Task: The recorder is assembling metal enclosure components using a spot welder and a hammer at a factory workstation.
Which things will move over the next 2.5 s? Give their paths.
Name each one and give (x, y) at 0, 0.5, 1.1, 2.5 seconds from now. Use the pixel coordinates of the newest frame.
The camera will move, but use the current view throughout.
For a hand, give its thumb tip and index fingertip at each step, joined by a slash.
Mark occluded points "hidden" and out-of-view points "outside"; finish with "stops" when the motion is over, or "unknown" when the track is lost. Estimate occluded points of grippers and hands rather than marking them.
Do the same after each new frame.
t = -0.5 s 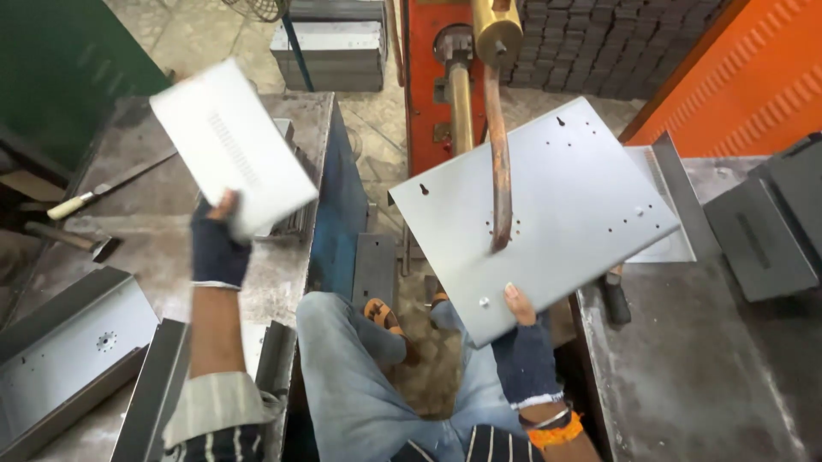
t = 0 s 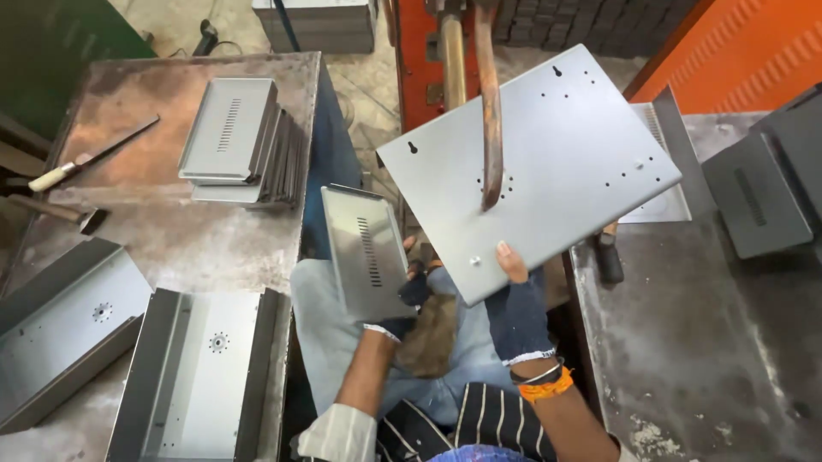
large grey metal enclosure body with keyholes: (527, 169) (518, 171) (507, 165) (539, 110)
small vented metal end panel: (367, 252) (412, 243) (403, 227) (433, 151)
left hand: (378, 260)/(410, 241) (399, 246)/(431, 259) (406, 235)/(425, 221) (481, 228)/(427, 151)
right hand: (504, 257)/(507, 238) (499, 274)/(507, 246) (495, 253)/(497, 237) (516, 173)/(507, 169)

